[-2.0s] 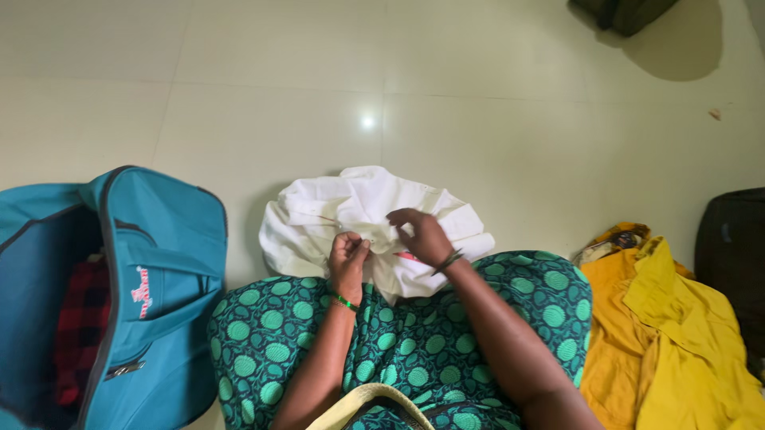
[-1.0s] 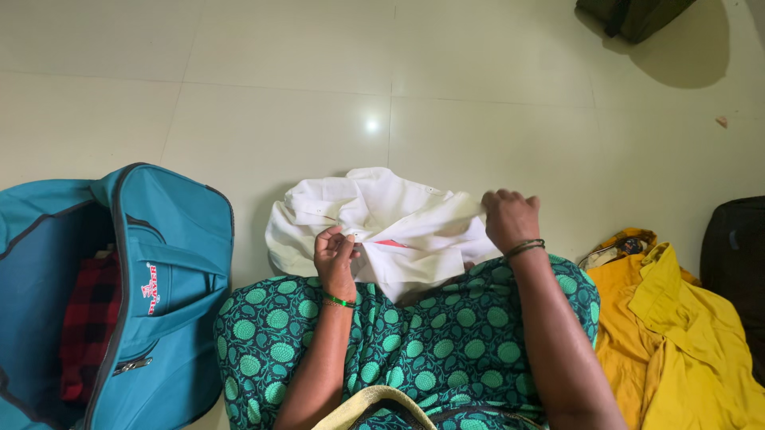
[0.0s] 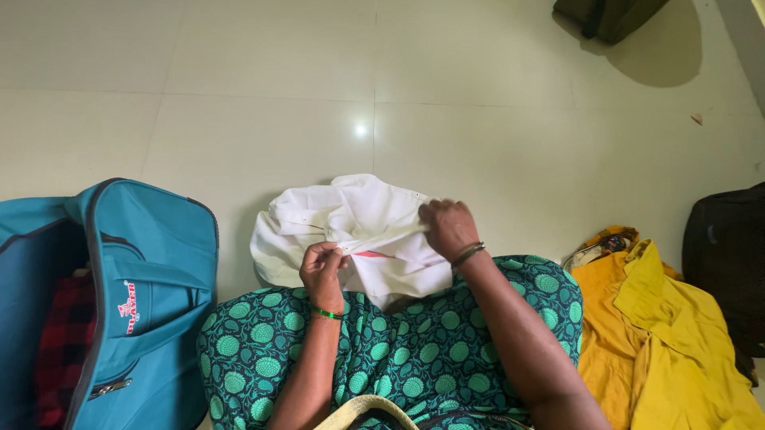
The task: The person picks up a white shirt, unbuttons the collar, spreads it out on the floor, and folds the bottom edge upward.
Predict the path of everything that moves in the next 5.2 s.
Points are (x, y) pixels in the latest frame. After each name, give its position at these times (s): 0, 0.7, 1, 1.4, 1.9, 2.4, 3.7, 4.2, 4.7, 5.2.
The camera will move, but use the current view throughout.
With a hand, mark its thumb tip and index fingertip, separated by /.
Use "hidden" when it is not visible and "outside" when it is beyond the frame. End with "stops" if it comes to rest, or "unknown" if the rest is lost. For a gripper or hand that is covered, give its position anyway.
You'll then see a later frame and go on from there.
white long-sleeved shirt with red trim: (356, 235) (368, 233) stops
left hand: (339, 250)/(334, 246) (339, 250)/(337, 248) (332, 249)/(329, 246) (391, 271)/(400, 265) (384, 273)/(388, 269) (389, 267)/(391, 258) (393, 264)/(392, 260) (391, 269)/(387, 267) (388, 272)/(383, 271) (385, 274)/(375, 263)
right hand: (429, 237)/(423, 230) (388, 270)/(385, 256) (398, 251)/(393, 249) (403, 237)/(402, 239) (398, 254)/(397, 252) (397, 254)/(398, 253) (405, 242)/(400, 240) (408, 245)/(410, 242) (391, 272)/(395, 269) (390, 273)/(396, 270)

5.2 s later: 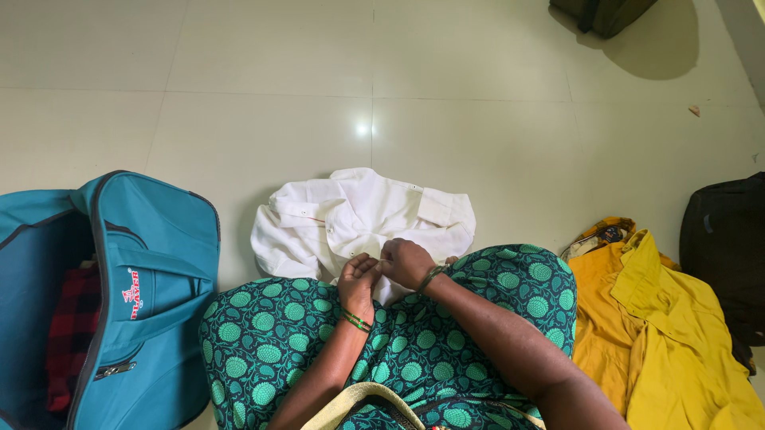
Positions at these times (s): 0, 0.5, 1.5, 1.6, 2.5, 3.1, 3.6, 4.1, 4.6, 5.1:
white long-sleeved shirt with red trim: (363, 225) (366, 221) (367, 222) (367, 223) (367, 223) (364, 221) (367, 222) (366, 227) (366, 233) (379, 237)
left hand: (378, 267)/(368, 256) (384, 260)/(375, 248) (384, 260)/(373, 249) (384, 259)/(373, 249) (381, 257)/(369, 243) (381, 256)/(360, 234) (390, 262)/(371, 236) (374, 255)/(358, 232) (291, 229)/(280, 215) (322, 229)/(314, 223)
right hand: (383, 266)/(389, 262) (392, 249)/(398, 245) (398, 259)/(396, 257) (398, 257)/(393, 257) (389, 260)/(391, 255) (394, 249)/(393, 248) (396, 251)/(395, 250) (400, 262)/(392, 237) (423, 297)/(407, 282) (427, 224)/(421, 216)

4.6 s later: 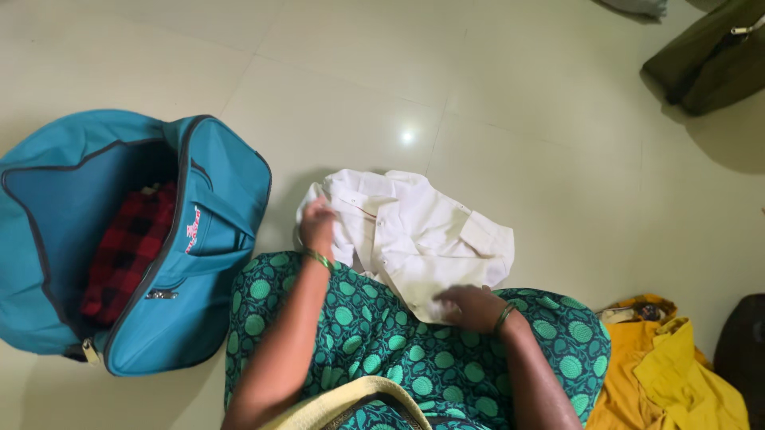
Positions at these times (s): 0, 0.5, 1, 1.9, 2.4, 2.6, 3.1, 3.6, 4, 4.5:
white long-sleeved shirt with red trim: (404, 239) (413, 246) (425, 259) (422, 264) (422, 267) (417, 264) (420, 261) (417, 257) (439, 265) (462, 310)
left hand: (333, 215)/(325, 199) (362, 223)/(356, 215) (398, 317)/(409, 320) (388, 315)/(388, 311) (370, 307)/(378, 275) (358, 287)/(360, 282) (354, 278)/(355, 270) (368, 292)/(354, 265) (377, 304)/(367, 270) (418, 307)/(417, 285)
right hand: (446, 316)/(433, 297) (469, 246)/(464, 237) (475, 244)/(473, 231) (474, 248)/(479, 247) (476, 265)/(482, 234) (529, 241)/(598, 225) (472, 255)/(465, 225) (471, 227)/(469, 217) (539, 214)/(535, 207) (522, 375)/(517, 360)

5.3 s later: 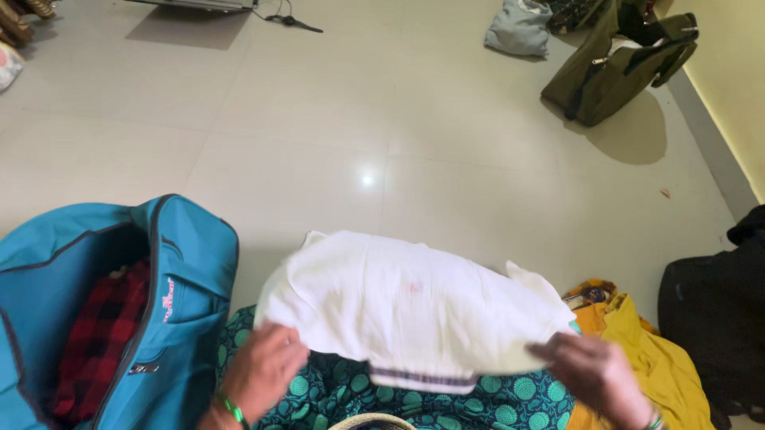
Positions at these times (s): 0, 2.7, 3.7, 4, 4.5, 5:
white long-sleeved shirt with red trim: (412, 305) (419, 184) (374, 237) (380, 230) stops
left hand: (300, 356)/(299, 351) (195, 79)/(192, 85) (299, 162)/(291, 147) (329, 227)/(324, 202) (326, 306)/(326, 267) (306, 286)/(285, 267)

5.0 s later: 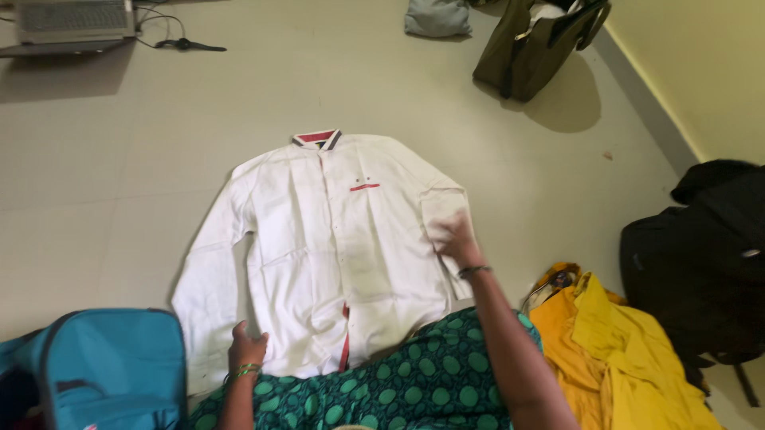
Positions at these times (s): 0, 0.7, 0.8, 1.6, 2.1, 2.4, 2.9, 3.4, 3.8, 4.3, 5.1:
left hand: (275, 331)/(248, 315) (271, 347)/(247, 313) (282, 356)/(275, 317) (318, 362)/(316, 355) (342, 378)/(353, 371) (327, 313)/(334, 297) (288, 269)/(283, 270) (276, 238)/(257, 222) (292, 263)/(273, 245) (318, 319)/(307, 288) (325, 351)/(327, 327)
right hand: (447, 232)/(436, 222) (422, 325)/(419, 301) (422, 336)/(419, 306) (425, 308)/(427, 307) (389, 368)/(385, 362) (378, 297)/(368, 286) (395, 247)/(392, 241) (394, 200)/(401, 177) (394, 227)/(402, 202) (410, 284)/(397, 255) (427, 305)/(414, 292)

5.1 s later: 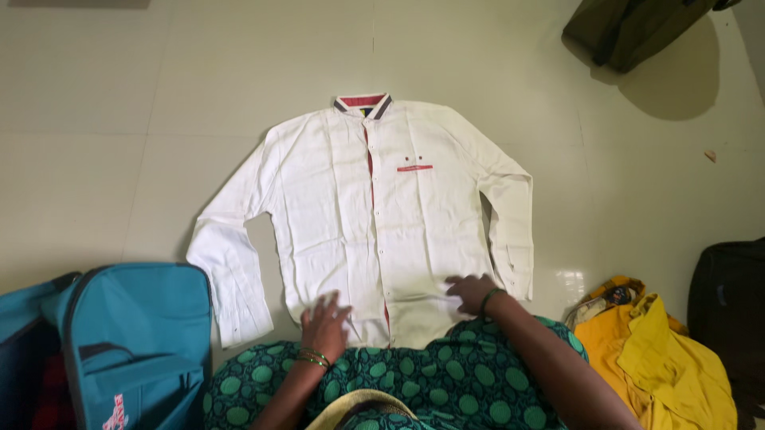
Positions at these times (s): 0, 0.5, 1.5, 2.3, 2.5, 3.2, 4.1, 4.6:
white long-sleeved shirt with red trim: (375, 223) (379, 224) (376, 237) (372, 236) (372, 236) (367, 245) (511, 293) hidden
left hand: (345, 335)/(349, 310) (400, 380)/(398, 373) (401, 406)/(406, 394) (277, 206)/(268, 194) (277, 182)/(262, 163) (292, 210)/(288, 207) (275, 49)/(269, 54) unknown
right hand: (459, 307)/(446, 289) (432, 359)/(422, 353) (422, 340)/(411, 334) (468, 179)/(472, 166) (465, 163)/(471, 146) (433, 227)/(435, 210) outside unknown

